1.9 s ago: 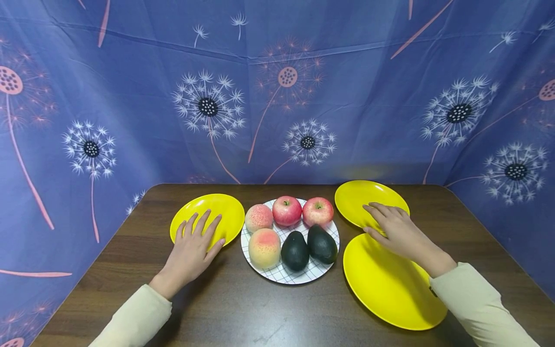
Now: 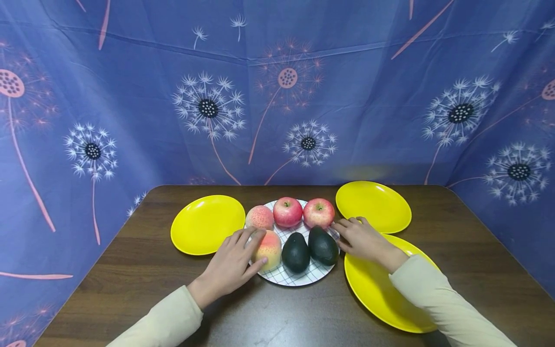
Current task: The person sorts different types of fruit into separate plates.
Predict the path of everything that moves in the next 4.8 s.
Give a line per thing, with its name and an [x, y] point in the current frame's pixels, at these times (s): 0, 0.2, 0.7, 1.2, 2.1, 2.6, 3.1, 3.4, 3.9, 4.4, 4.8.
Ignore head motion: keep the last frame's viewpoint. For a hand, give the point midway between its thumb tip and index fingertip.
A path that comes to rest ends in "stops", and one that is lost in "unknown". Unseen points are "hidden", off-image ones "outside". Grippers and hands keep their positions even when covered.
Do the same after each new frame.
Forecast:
yellow and pink peach: [267, 250] [267, 250] [267, 250] [267, 249] [267, 248] [262, 242] [254, 234] [247, 228] [233, 220] [221, 218] [213, 218]
left hand: [270, 248] [273, 249] [275, 251] [275, 254] [275, 253] [270, 247] [261, 238] [253, 231] [240, 223] [228, 219] [219, 217]

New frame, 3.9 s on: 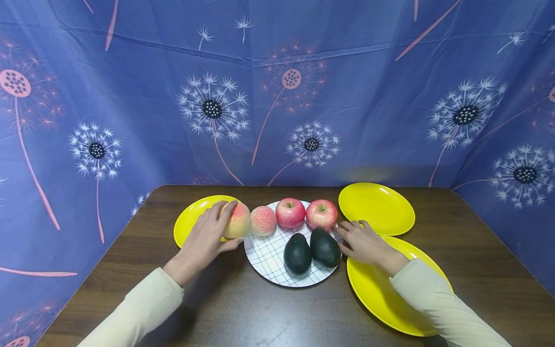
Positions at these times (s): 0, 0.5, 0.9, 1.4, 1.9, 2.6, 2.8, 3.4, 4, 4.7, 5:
yellow and pink peach: [236, 221] [224, 218] [215, 218] [207, 218] [201, 220] stops
left hand: [243, 223] [231, 220] [221, 218] [213, 217] [205, 220] [203, 220] [204, 221] [204, 221] [206, 217] [219, 212] [228, 213]

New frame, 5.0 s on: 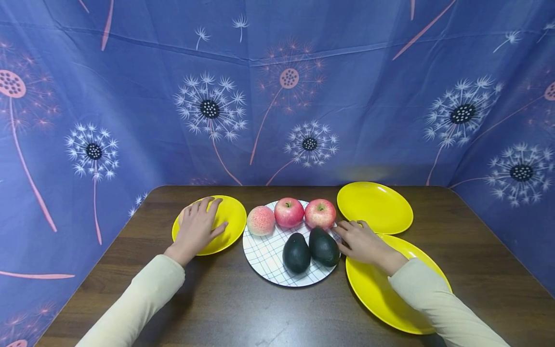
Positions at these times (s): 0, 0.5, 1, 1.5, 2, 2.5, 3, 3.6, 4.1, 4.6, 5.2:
speckled pink peach: [261, 221] [261, 221] [261, 221] [261, 221] [261, 221] [266, 221] [266, 220] [264, 219] [254, 213] [238, 208] [230, 210]
left hand: [227, 213] [246, 219] [260, 222] [269, 224] [272, 223] [272, 224] [272, 224] [270, 221] [259, 215] [245, 209] [236, 211]

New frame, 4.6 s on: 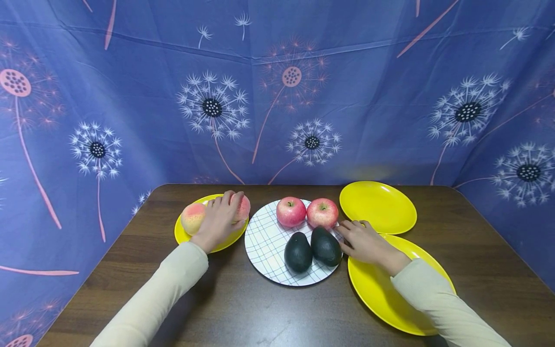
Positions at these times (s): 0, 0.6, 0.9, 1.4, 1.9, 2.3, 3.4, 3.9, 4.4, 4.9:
speckled pink peach: [240, 207] [232, 209] [229, 211] [229, 212] [229, 212] stops
left hand: [247, 208] [238, 210] [236, 211] [235, 212] [235, 212] [236, 213] [240, 208] [247, 209] [256, 216] [264, 228]

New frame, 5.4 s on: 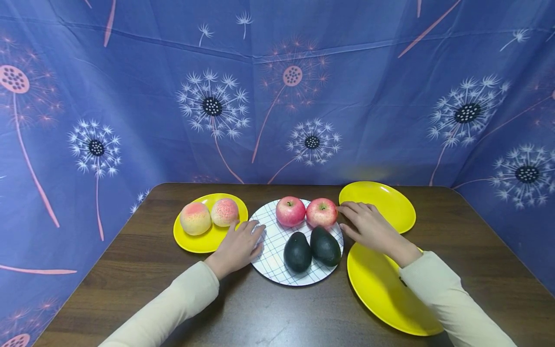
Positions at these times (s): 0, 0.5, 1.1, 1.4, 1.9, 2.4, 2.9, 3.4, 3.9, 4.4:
left hand: [268, 239] [266, 244] [262, 246] stops
right hand: [345, 220] [337, 214] [328, 210] [326, 211] [321, 211] [319, 210] [319, 211] [319, 211] [320, 211] [330, 203]

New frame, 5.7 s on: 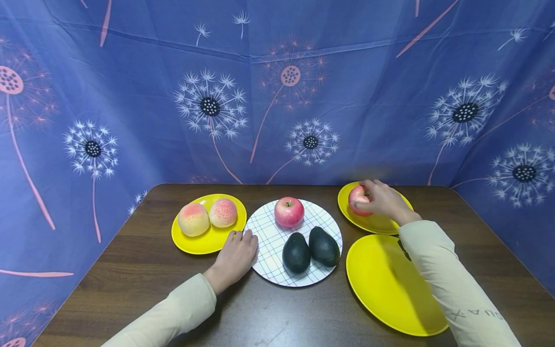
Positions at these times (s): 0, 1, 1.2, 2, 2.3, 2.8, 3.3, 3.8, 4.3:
right hand: [364, 195] [364, 196] [365, 196] [367, 195] [366, 192] [355, 192] [337, 199] [316, 206] [300, 211]

